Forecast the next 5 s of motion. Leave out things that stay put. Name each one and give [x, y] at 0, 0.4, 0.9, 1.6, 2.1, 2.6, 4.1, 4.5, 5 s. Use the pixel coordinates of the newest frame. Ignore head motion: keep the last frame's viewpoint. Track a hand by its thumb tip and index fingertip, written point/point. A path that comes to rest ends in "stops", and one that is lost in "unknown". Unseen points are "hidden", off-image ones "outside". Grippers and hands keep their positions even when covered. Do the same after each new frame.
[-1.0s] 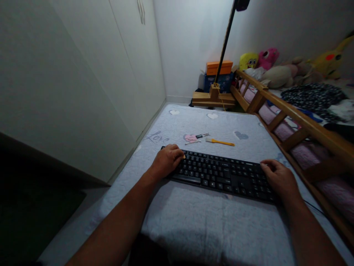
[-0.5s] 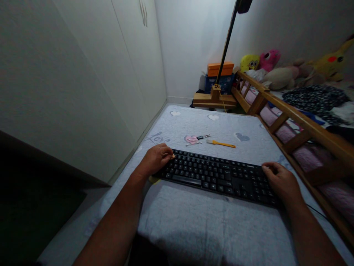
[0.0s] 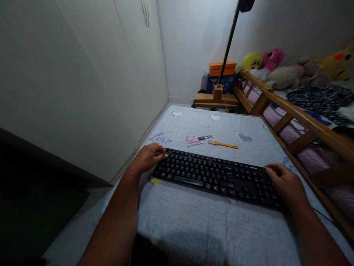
small yellow cleaning tool: [166, 155] [159, 155] [183, 157] [168, 154] [161, 153] [189, 161] [187, 163] [177, 160] [169, 157]
left hand: [164, 155]/[165, 157] [157, 153]/[158, 155] [182, 157]/[183, 159] [166, 154]/[168, 156] [160, 152]/[160, 154] [189, 161]/[190, 164] [186, 163]/[187, 165] [174, 160]/[176, 162] [167, 157]/[167, 159]

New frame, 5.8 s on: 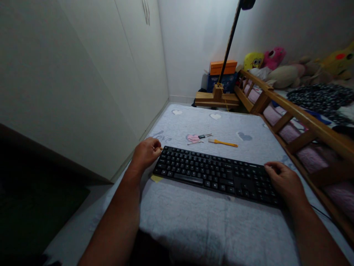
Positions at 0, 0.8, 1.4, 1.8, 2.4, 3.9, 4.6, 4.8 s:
small yellow cleaning tool: [161, 149] [167, 152] [188, 157] [181, 155] [172, 153] [183, 159] [177, 155] [183, 158]
left hand: [161, 149]/[161, 151] [164, 152]/[165, 153] [187, 158]/[187, 161] [179, 156]/[180, 158] [170, 154]/[171, 155] [179, 160]/[182, 162] [174, 156]/[176, 158] [181, 159]/[182, 161]

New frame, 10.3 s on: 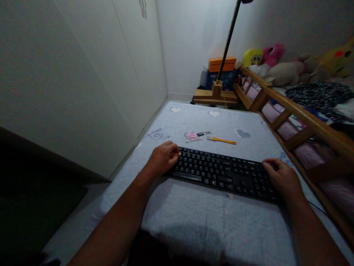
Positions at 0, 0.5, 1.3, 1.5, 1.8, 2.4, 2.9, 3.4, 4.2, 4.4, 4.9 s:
small yellow cleaning tool: [179, 154] [180, 157] [178, 154] [176, 153] [173, 153] [166, 149] [166, 149] [168, 151] [164, 147] [170, 150] [165, 147]
left hand: [176, 155]/[177, 156] [177, 158]/[179, 160] [175, 155]/[176, 156] [174, 155]/[175, 156] [171, 154]/[172, 155] [164, 150]/[164, 151] [163, 148]/[164, 150] [166, 152]/[166, 153] [162, 148]/[163, 149] [167, 150]/[169, 152] [162, 148]/[164, 150]

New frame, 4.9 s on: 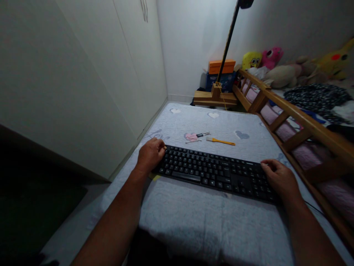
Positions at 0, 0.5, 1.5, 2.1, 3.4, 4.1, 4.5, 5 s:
small yellow cleaning tool: [165, 148] [175, 153] [175, 154] [175, 154] [174, 153] [170, 152] [166, 150] [164, 147]
left hand: [162, 148]/[164, 150] [172, 153]/[173, 156] [173, 155]/[174, 157] [173, 155]/[175, 157] [172, 153]/[172, 156] [168, 152]/[168, 154] [165, 150]/[164, 151] [161, 147]/[161, 148]

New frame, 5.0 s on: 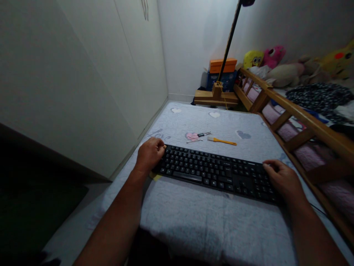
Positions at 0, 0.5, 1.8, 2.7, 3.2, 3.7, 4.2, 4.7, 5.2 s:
small yellow cleaning tool: [165, 147] [176, 154] [173, 147] [189, 153] [186, 152] [179, 150] [169, 148] [166, 147] [163, 145]
left hand: [162, 147]/[163, 148] [173, 153]/[176, 155] [170, 147]/[171, 149] [188, 153]/[189, 156] [184, 152]/[184, 156] [176, 151]/[177, 153] [168, 148]/[169, 150] [165, 147]/[165, 149] [161, 145]/[162, 147]

